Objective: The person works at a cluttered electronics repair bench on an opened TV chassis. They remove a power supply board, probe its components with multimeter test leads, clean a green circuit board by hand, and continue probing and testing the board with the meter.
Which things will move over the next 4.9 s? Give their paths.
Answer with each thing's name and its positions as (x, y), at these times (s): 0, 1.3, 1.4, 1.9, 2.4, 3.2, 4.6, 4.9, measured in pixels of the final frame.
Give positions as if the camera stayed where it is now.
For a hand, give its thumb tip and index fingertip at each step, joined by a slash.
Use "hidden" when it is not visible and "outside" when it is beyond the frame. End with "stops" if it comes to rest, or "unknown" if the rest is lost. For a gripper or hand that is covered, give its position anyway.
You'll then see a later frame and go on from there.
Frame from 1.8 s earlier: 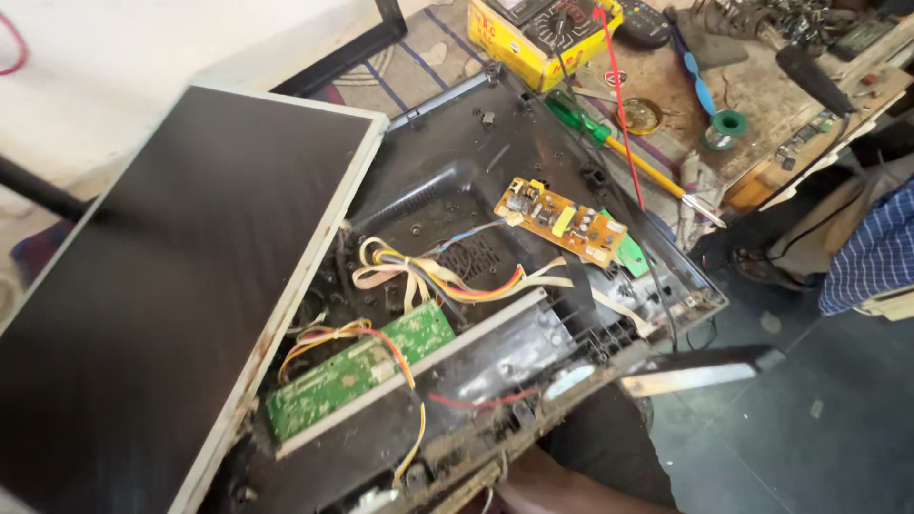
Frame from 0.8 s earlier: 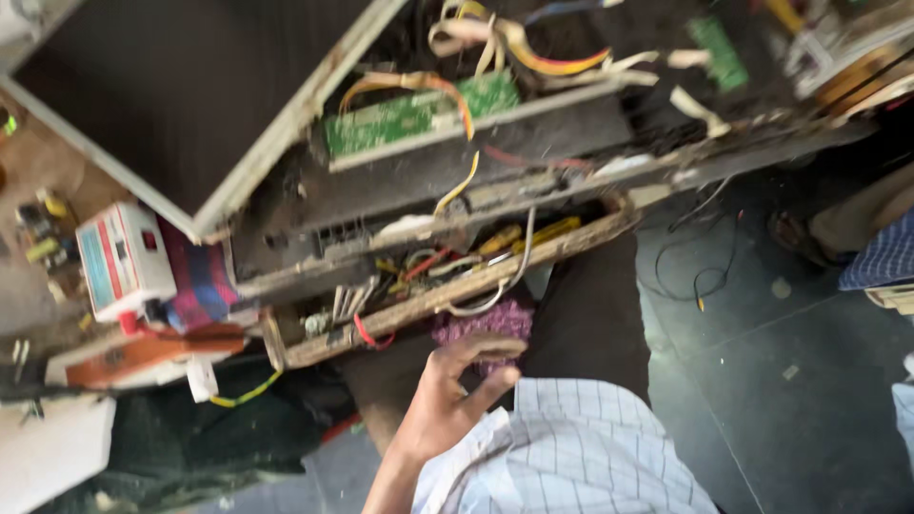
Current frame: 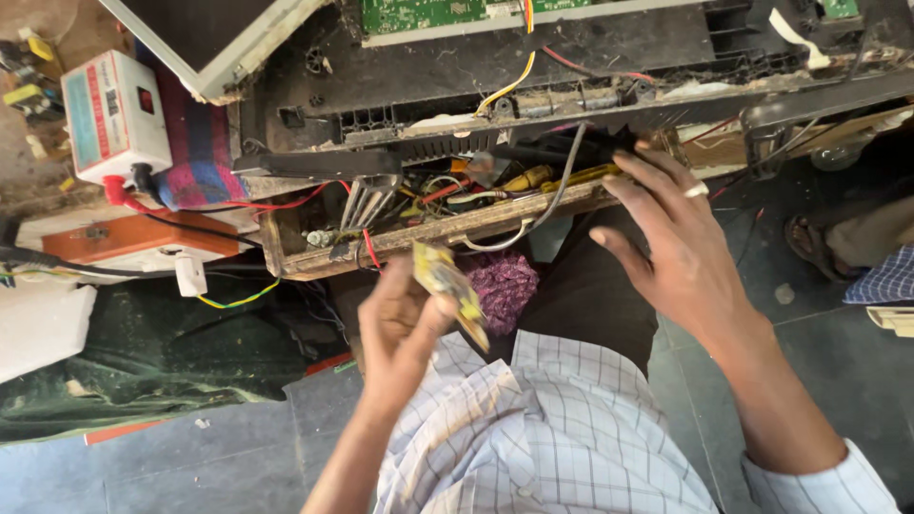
orange and green power supply board: (450, 293) (479, 308) (482, 299) (500, 349) (533, 357) (524, 324) (539, 348) (562, 347)
red-handled paintbrush: hidden hidden hidden (632, 203) (766, 205) (738, 339) (792, 381) (864, 290)
long black plastic piece: hidden hidden hidden hidden (625, 267) hidden (703, 349) (640, 178)
left hand: (452, 299)/(445, 256) (465, 302)/(486, 273) (482, 300)/(489, 260) (511, 339)/(486, 288) (533, 352)/(551, 299) (508, 299)/(517, 307) (545, 317)/(535, 308) (575, 360)/(561, 302)
right hand: (593, 235)/(610, 178) (594, 175)/(600, 136) (602, 172)/(599, 140) (651, 216)/(648, 193) (827, 222)/(853, 221) (771, 361)/(804, 333) (736, 374)/(734, 345) (658, 227)/(675, 195)

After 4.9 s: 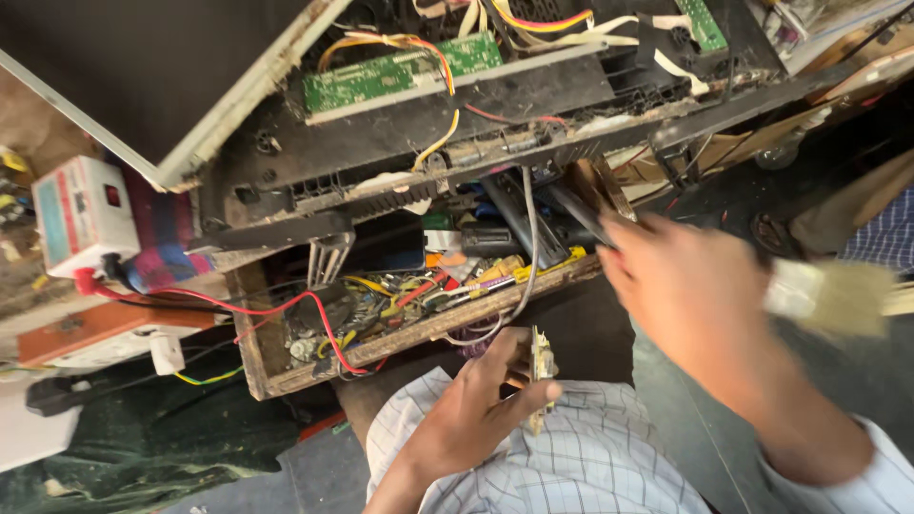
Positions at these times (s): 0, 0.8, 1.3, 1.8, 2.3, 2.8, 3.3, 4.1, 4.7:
orange and green power supply board: (540, 378) (486, 295) (477, 272) (500, 314) (500, 292) (495, 294) (499, 292) (513, 277) (544, 282)
red-handled paintbrush: (783, 290) (703, 363) (558, 406) (638, 342) (631, 428) (613, 498) (660, 406) hidden hidden
left hand: (549, 390)/(531, 336) (442, 263)/(511, 258) (436, 265)/(500, 254) (468, 283)/(515, 270) (461, 276)/(519, 270) (456, 262)/(517, 262) (457, 261)/(531, 258) (471, 246)/(534, 223) (500, 250)/(570, 236)
right hand: (602, 255)/(611, 225) (693, 344)/(711, 318) (606, 465)/(617, 424) (651, 377)/(641, 339) (648, 485)/(623, 456) outside/(586, 485) (682, 427)/(676, 403) (584, 277)/(568, 196) (558, 346)/(581, 291)

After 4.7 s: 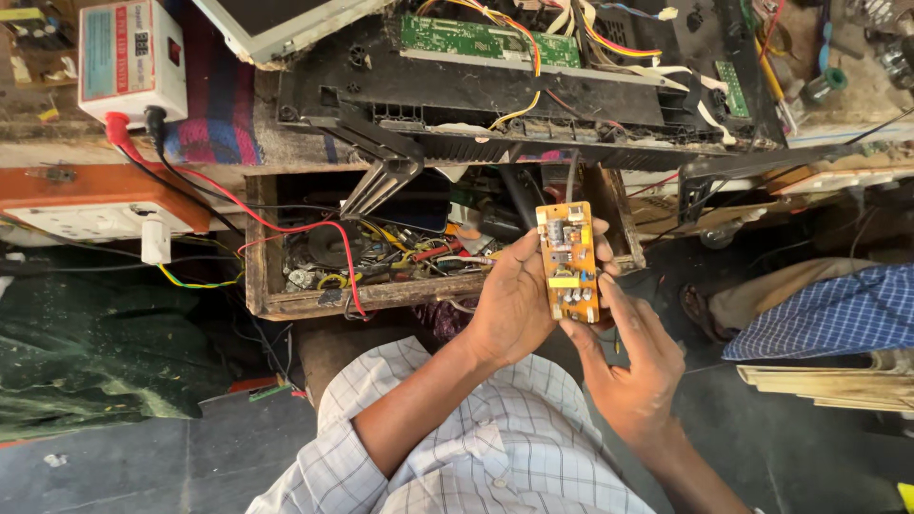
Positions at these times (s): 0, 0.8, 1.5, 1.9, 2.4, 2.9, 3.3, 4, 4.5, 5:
orange and green power supply board: (568, 263) (562, 263) (565, 262) (565, 259) (581, 265) (582, 260) (590, 258) (589, 259) (588, 267) (574, 265)
left hand: (536, 226)/(603, 227) (529, 229)/(595, 228) (529, 229)/(596, 225) (530, 227)/(596, 221) (556, 242)/(590, 231) (551, 253)/(557, 230) (562, 263)/(560, 232) (563, 265)/(559, 236) (547, 258)/(552, 229) (537, 259)/(545, 207)
right hand: (562, 324)/(601, 276) (560, 320)/(589, 273) (567, 316)/(594, 272) (569, 314)/(595, 270) (589, 321)/(603, 268) (608, 309)/(593, 267) (613, 302)/(605, 259) (601, 299)/(618, 258) (627, 295)/(623, 280) (588, 318)/(608, 276)

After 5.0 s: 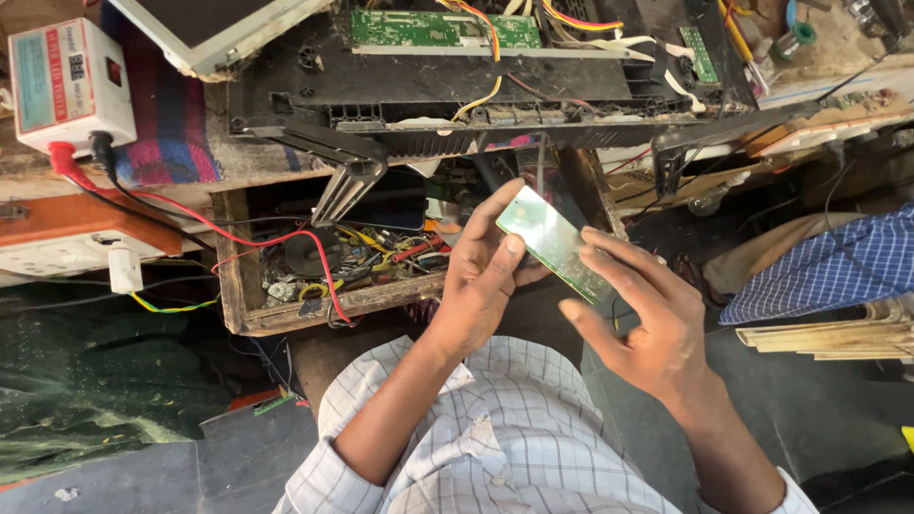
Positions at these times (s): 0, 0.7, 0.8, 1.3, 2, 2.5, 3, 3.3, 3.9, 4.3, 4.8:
left hand: (516, 242)/(521, 188) (533, 257)/(541, 199) (531, 254)/(541, 197) (524, 245)/(539, 191) (529, 241)/(538, 188) (529, 242)/(535, 189) (530, 240)/(535, 193) (538, 234)/(535, 201) (532, 239)/(523, 188) (521, 240)/(532, 189) (513, 239)/(530, 184)
right hand: (573, 297)/(589, 252) (569, 272)/(582, 231) (568, 272)/(582, 232) (573, 264)/(582, 236) (584, 249)/(588, 233) (587, 244)/(589, 234) (596, 250)/(592, 234) (605, 262)/(604, 220) (616, 247)/(609, 226) (605, 249)/(603, 242) (599, 255)/(599, 242)

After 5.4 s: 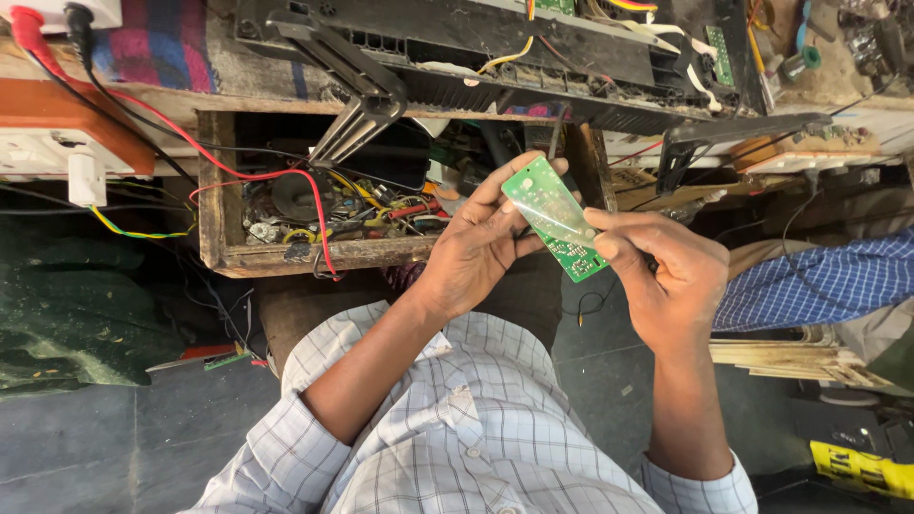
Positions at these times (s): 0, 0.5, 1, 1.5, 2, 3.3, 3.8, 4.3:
orange and green power supply board: (556, 218) (553, 216) (555, 224) (552, 234) (546, 233) (546, 236) stops
left hand: (512, 203)/(540, 153) (506, 200)/(536, 149) (528, 209)/(547, 163) (515, 203)/(552, 163) (506, 202)/(549, 162) (505, 204)/(549, 165) (508, 206)/(551, 165) (516, 210)/(539, 179)
right hand: (598, 236)/(601, 225) (577, 263)/(590, 237) (550, 234)/(574, 207) (567, 229)/(578, 221) (560, 233)/(569, 223) (560, 237)/(566, 225) (563, 236)/(570, 224) (572, 231)/(579, 225)

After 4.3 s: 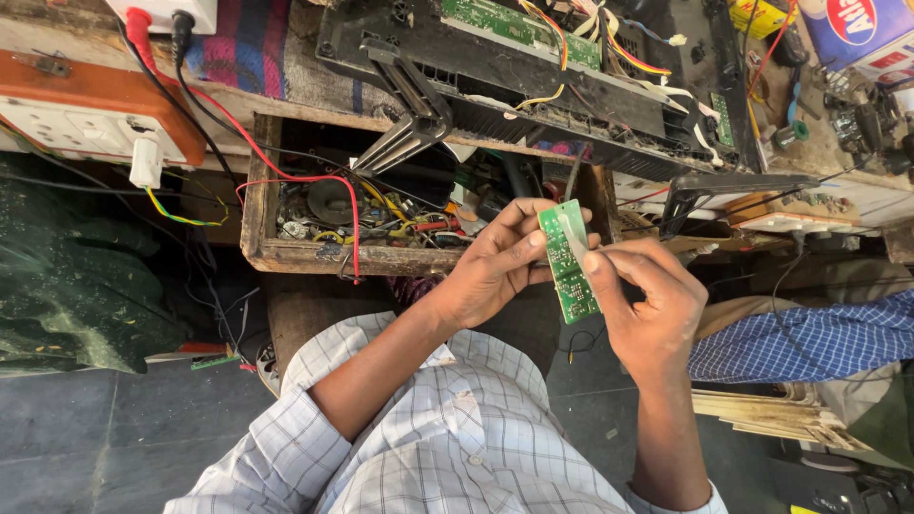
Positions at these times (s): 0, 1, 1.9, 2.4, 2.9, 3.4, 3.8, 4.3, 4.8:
orange and green power supply board: (570, 261) (598, 269) (599, 266) (576, 255) (616, 238) (630, 139) (577, 238) (584, 239) (620, 224)
left hand: (538, 232)/(560, 207) (569, 261)/(575, 222) (555, 240)/(564, 220) (550, 228)/(554, 209) (569, 266)/(568, 247) (579, 209)/(580, 191) (570, 272)/(565, 217) (563, 279)/(571, 241) (545, 256)/(557, 251)
right hand: (588, 256)/(594, 252) (631, 254)/(619, 260) (634, 248)/(624, 260) (598, 266)/(591, 252) (637, 246)/(634, 227) (653, 136)/(663, 109) (599, 242)/(612, 222) (602, 247)/(608, 236) (636, 237)/(645, 230)

